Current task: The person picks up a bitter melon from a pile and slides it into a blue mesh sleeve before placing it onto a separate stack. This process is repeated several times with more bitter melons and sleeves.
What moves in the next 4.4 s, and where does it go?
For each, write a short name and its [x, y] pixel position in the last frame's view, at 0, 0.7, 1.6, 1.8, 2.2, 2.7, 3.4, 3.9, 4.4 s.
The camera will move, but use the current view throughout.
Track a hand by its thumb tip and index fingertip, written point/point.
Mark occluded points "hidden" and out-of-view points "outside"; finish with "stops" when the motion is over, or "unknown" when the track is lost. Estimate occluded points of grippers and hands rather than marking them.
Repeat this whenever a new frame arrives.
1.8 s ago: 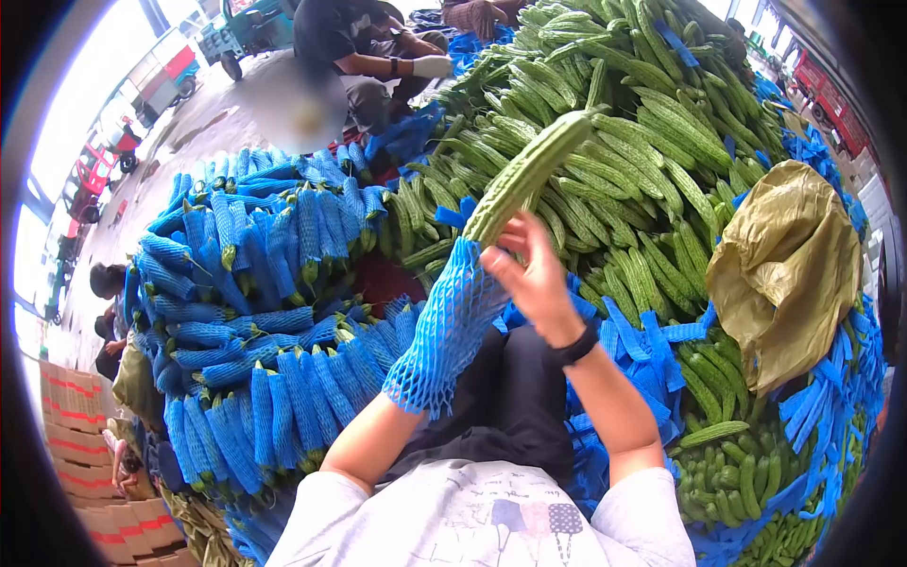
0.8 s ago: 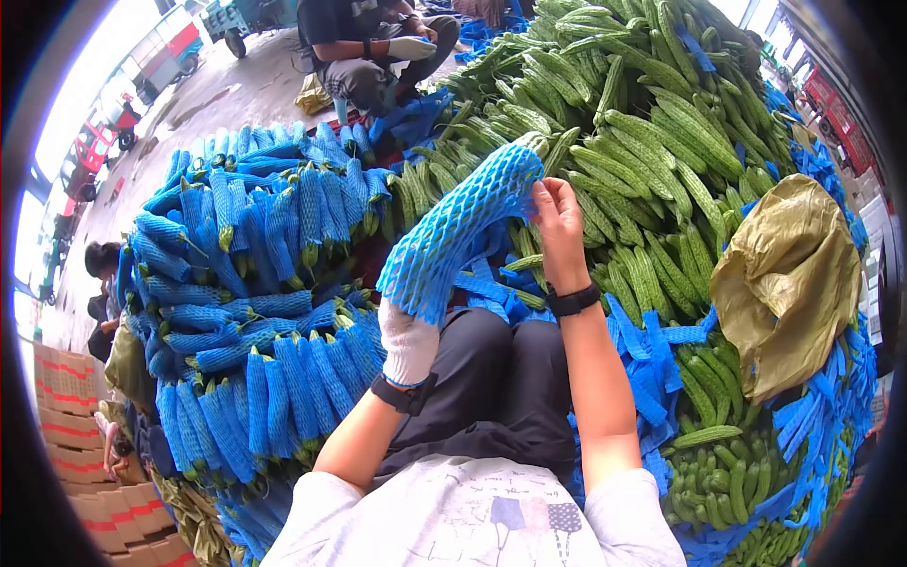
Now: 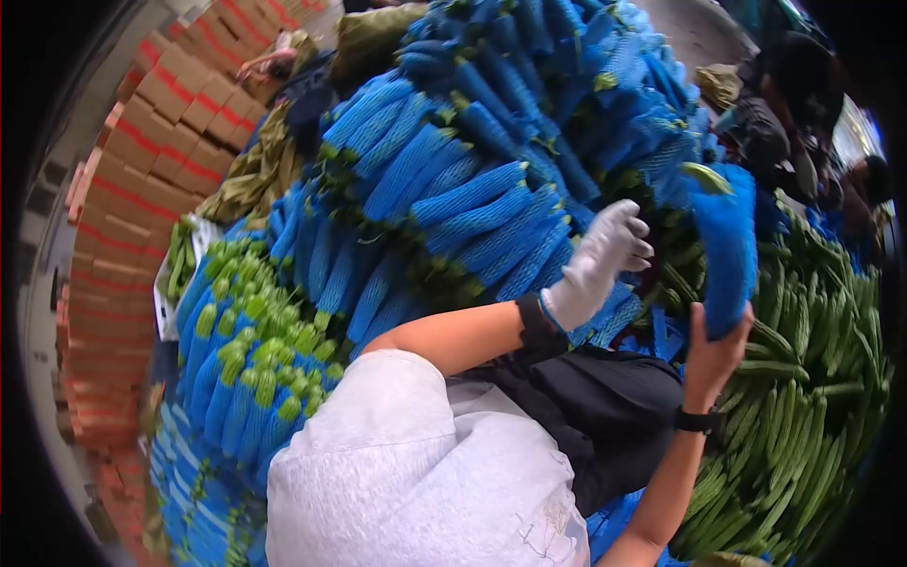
green bitter melon: [726, 248] [297, 221] [290, 217] [303, 214] hidden hidden hidden hidden hidden
blue foam mesh sleeve: [727, 255] [297, 221] [290, 217] [303, 214] hidden hidden hidden hidden hidden
blue foam mesh sleeve: hidden hidden hidden hidden hidden [645, 400] [756, 426] [756, 383] [754, 412]
left hand: [625, 224]/[640, 212] [319, 228]/[298, 228] [301, 240]/[293, 223] [307, 240]/[298, 243] [530, 324]/[517, 329] [673, 330]/[671, 326] [748, 431]/[758, 409] [751, 405]/[766, 395] [741, 422]/[753, 397]
right hand: [694, 312]/[733, 293] [646, 356]/[651, 342] [675, 367]/[681, 363] [717, 425]/[719, 425] [681, 423]/[682, 423] [645, 395]/[648, 389] [755, 427]/[756, 430] [743, 407]/[749, 405] [751, 408]/[749, 407]

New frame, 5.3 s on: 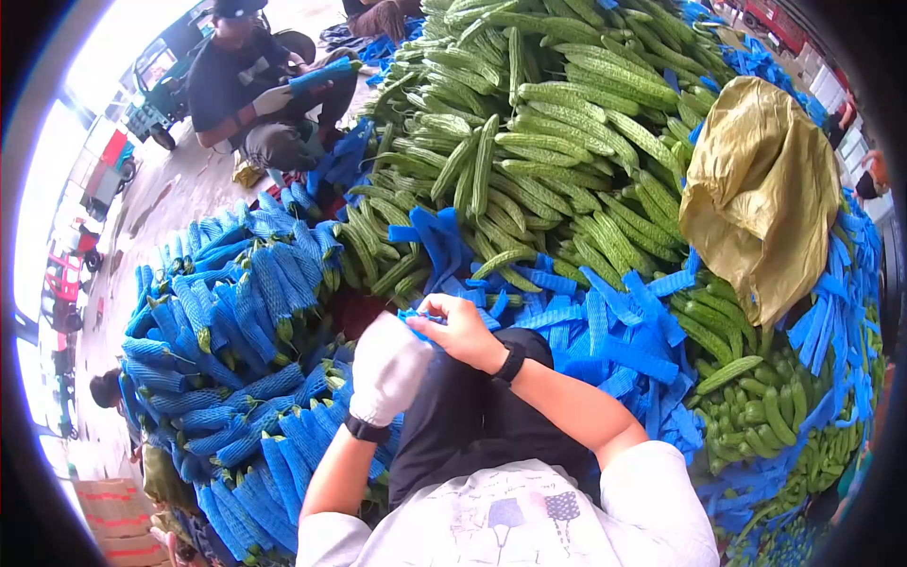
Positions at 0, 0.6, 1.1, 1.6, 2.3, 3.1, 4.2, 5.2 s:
blue foam mesh sleeve: [415, 320] [409, 274] [381, 250] [376, 266] [366, 294] [394, 391] [365, 346] [352, 396]
green bitter melon: [483, 166] [483, 166] [483, 166] [483, 166] [497, 213] [420, 335] [361, 341] [345, 401]
left hand: [414, 344]/[404, 325] [420, 315]/[424, 296] [371, 233]/[379, 216] [394, 258]/[388, 241] [392, 277]/[400, 260] [429, 384]/[439, 360] [356, 402]/[342, 379] [360, 449]/[354, 428]
right hand: [410, 322]/[419, 320] [405, 326]/[397, 310] [417, 299]/[418, 292] [469, 211]/[487, 204] [545, 245]/[545, 224] [468, 332]/[449, 274] [407, 346]/[407, 331] [341, 339]/[347, 309]

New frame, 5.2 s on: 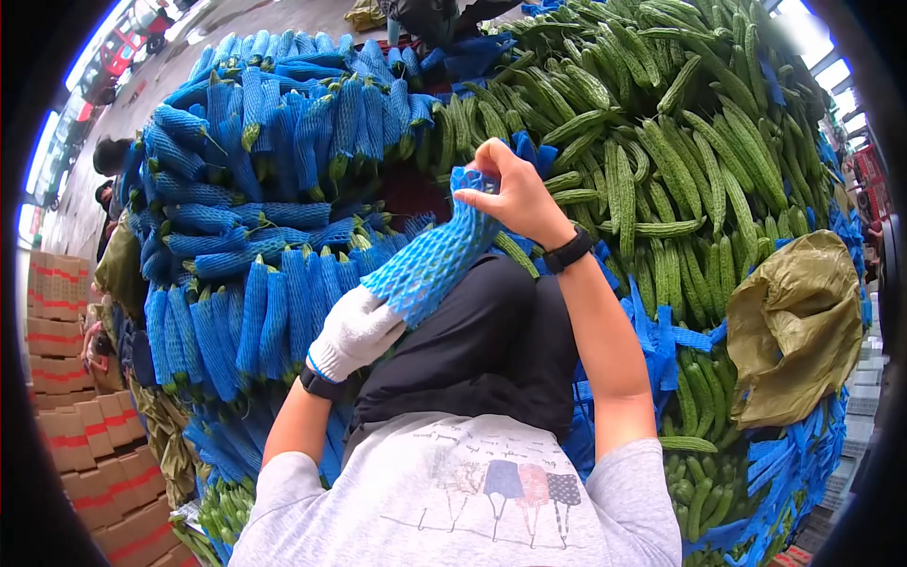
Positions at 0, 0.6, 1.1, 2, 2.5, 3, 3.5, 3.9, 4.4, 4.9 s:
blue foam mesh sleeve: [432, 259] [389, 255] [254, 325] [199, 438] [200, 435] hidden hidden hidden hidden hidden
green bitter melon: [432, 259] [388, 259] [246, 326] [190, 436] [196, 431] hidden hidden hidden hidden hidden
blue foam mesh sleeve: hidden hidden hidden hidden hidden hidden hidden [577, 229] [641, 255] [625, 239]
left hand: [400, 320]/[416, 295] [323, 303]/[328, 252] [254, 318]/[250, 308] [224, 442]/[200, 449] [227, 448]/[211, 443] [241, 439]/[238, 448] [371, 284]/[373, 277] [512, 180]/[515, 171] [628, 248]/[640, 232] [619, 299]/[657, 276]
right hand: [458, 196]/[479, 172] [459, 245]/[428, 200] [409, 303]/[387, 279] [452, 267]/[450, 259] [490, 252]/[491, 245] [596, 291]/[598, 290] [540, 244]/[536, 241] [570, 226]/[571, 227] [633, 286]/[655, 273] [626, 305]/[637, 281]

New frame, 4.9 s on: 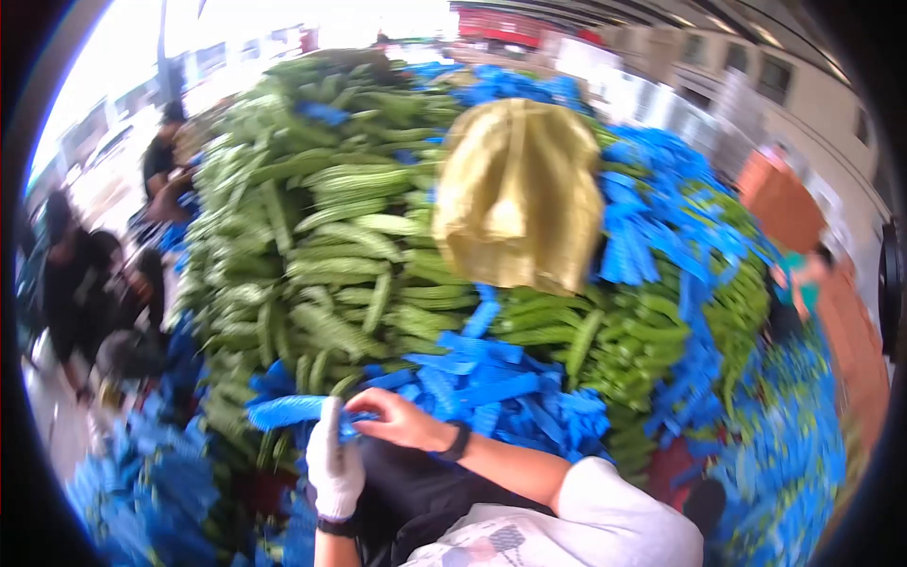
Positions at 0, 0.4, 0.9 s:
blue foam mesh sleeve: [300, 414] [328, 425] [310, 424]
left hand: [344, 438]/[332, 406] [351, 453]/[332, 421] [357, 453]/[347, 440]
right hand: [354, 431]/[344, 411] [357, 393]/[346, 394] [321, 409]/[325, 405]

